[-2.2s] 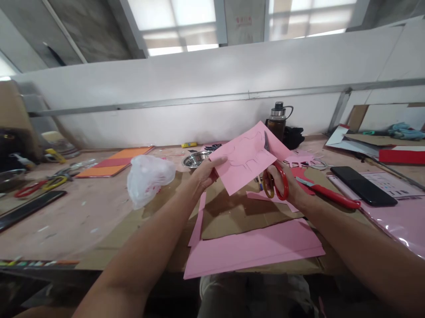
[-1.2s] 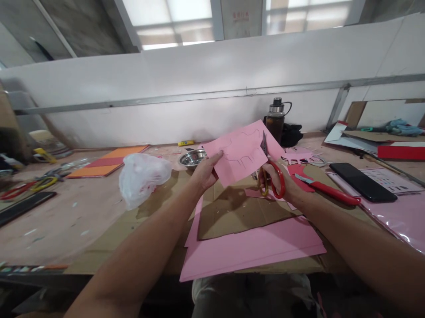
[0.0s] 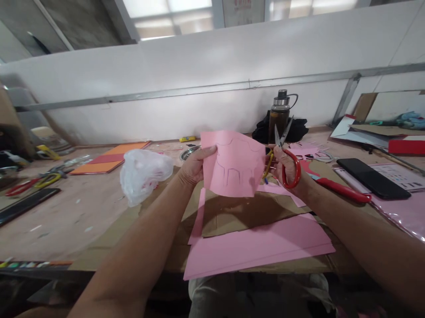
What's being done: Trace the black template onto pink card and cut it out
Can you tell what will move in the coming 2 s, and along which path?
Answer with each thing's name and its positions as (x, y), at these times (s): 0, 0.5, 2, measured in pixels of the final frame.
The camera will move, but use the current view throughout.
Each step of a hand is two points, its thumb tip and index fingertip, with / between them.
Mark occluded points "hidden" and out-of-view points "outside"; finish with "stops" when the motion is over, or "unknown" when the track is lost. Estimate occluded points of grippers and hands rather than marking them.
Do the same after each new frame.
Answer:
pink card with traced animal outline: (232, 163) (246, 157) (219, 132)
scissors with red and yellow handles: (282, 155) (294, 152) (267, 170)
left hand: (216, 148)/(224, 147) (215, 141)/(225, 144) (214, 139)/(217, 131)
right hand: (271, 148)/(272, 154) (275, 154)/(283, 148) (262, 158)/(255, 169)

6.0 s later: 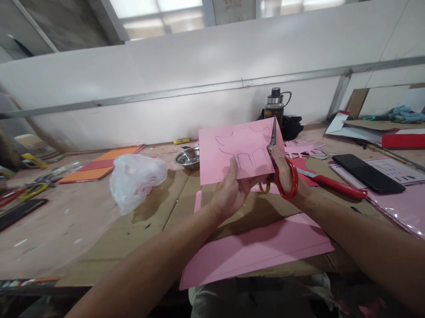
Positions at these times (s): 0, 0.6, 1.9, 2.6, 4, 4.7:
pink card with traced animal outline: (239, 150) (233, 144) (235, 137) (227, 124) (238, 141) (239, 143)
scissors with red and yellow handles: (277, 163) (273, 162) (271, 160) (267, 162) (273, 162) (275, 161)
left hand: (232, 156)/(247, 146) (222, 146)/(232, 139) (228, 151)/(229, 144) (215, 138)/(218, 135) (239, 158)/(237, 154) (248, 162)/(240, 161)
right hand: (271, 147)/(263, 168) (268, 146)/(262, 161) (267, 149)/(264, 168) (263, 156)/(262, 168) (269, 152)/(265, 168) (275, 148)/(268, 167)

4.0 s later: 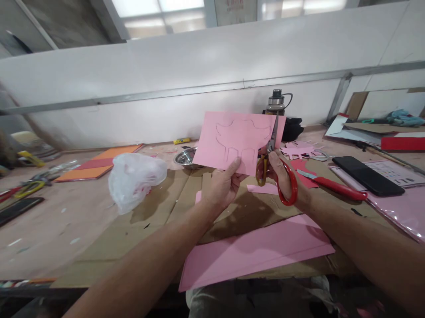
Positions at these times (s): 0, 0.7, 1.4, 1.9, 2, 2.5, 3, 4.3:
pink card with traced animal outline: (239, 141) (241, 143) (237, 141) (232, 136) (231, 136) (232, 136) (234, 137) (221, 127)
scissors with red and yellow handles: (274, 163) (277, 162) (274, 161) (271, 163) (270, 163) (271, 162) (271, 162) (265, 168)
left hand: (240, 159)/(238, 155) (249, 163)/(242, 161) (241, 160)/(239, 155) (234, 157)/(230, 153) (233, 155)/(228, 153) (234, 157)/(228, 147) (235, 157)/(231, 152) (218, 146)/(218, 144)
right hand: (271, 153)/(267, 168) (277, 149)/(269, 168) (273, 152)/(267, 168) (265, 155)/(265, 168) (262, 155)/(264, 167) (265, 154)/(265, 167) (266, 154)/(263, 164) (253, 164)/(257, 171)

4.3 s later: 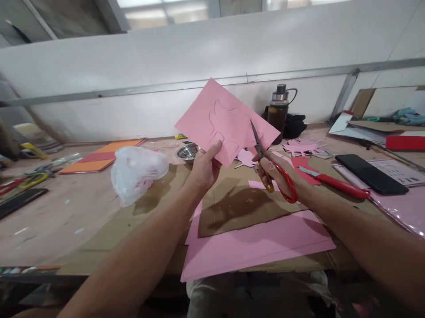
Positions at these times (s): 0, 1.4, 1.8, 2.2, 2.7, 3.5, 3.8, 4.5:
scissors with red and yellow handles: (268, 163) hidden (262, 173) stops
left hand: (220, 141)/(221, 139) (214, 139)/(217, 136) (216, 139)/(218, 139) (219, 138)/(222, 146) (225, 144)/(224, 146) (225, 144)/(223, 143) (224, 144)/(223, 143) (227, 144)/(225, 147)

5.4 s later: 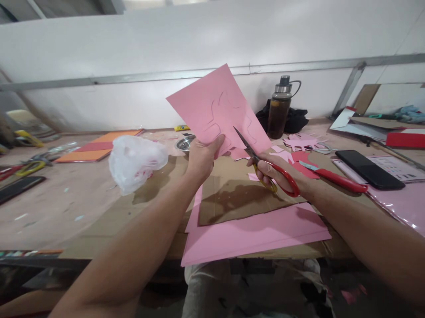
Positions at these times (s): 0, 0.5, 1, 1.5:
pink card with traced animal outline: (218, 111) (218, 111) (216, 106) (214, 103)
right hand: (253, 163)/(261, 174) (252, 158)/(267, 167) (257, 158)/(253, 165) (256, 159)/(265, 174)

